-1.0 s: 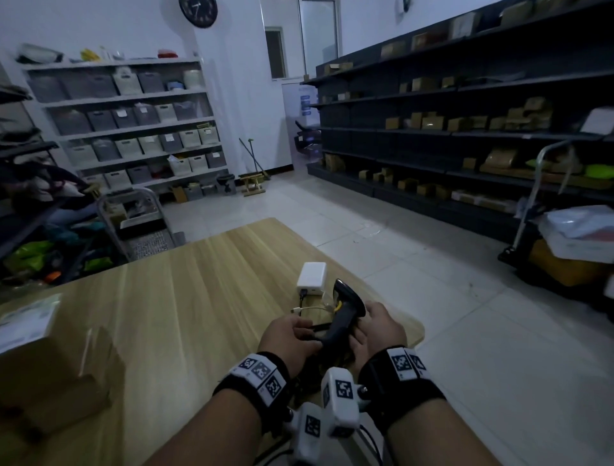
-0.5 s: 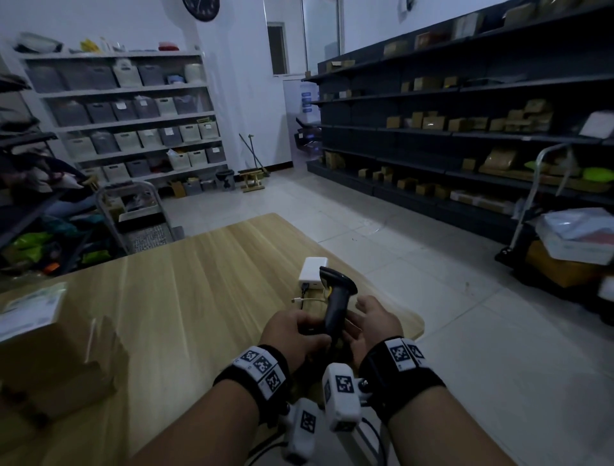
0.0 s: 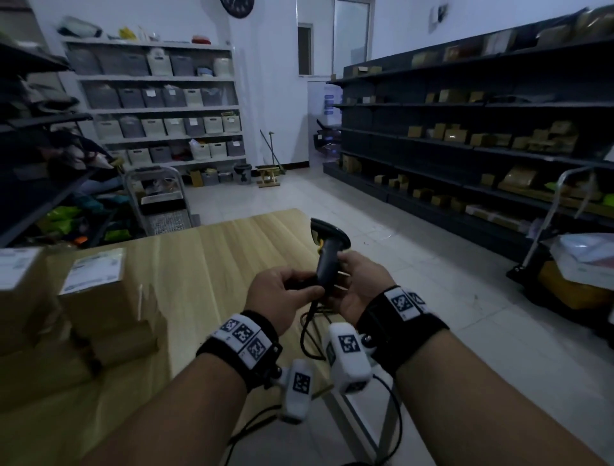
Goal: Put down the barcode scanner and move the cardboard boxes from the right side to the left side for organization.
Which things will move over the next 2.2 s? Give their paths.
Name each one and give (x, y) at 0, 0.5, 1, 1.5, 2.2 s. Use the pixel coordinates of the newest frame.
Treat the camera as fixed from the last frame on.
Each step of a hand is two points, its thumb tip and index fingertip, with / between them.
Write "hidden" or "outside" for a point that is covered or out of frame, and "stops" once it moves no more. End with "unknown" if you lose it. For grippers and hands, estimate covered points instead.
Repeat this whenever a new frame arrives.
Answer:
black corded barcode scanner: (328, 253) (251, 239) (224, 255) (240, 280) (242, 292)
left hand: (319, 292)/(316, 280) (253, 275)/(244, 265) (230, 283)/(222, 277) (248, 306)/(239, 299) (244, 317)/(239, 313)
right hand: (336, 257)/(325, 265) (255, 227)/(251, 250) (231, 237)/(234, 265) (246, 263)/(246, 289) (252, 267)/(254, 292)

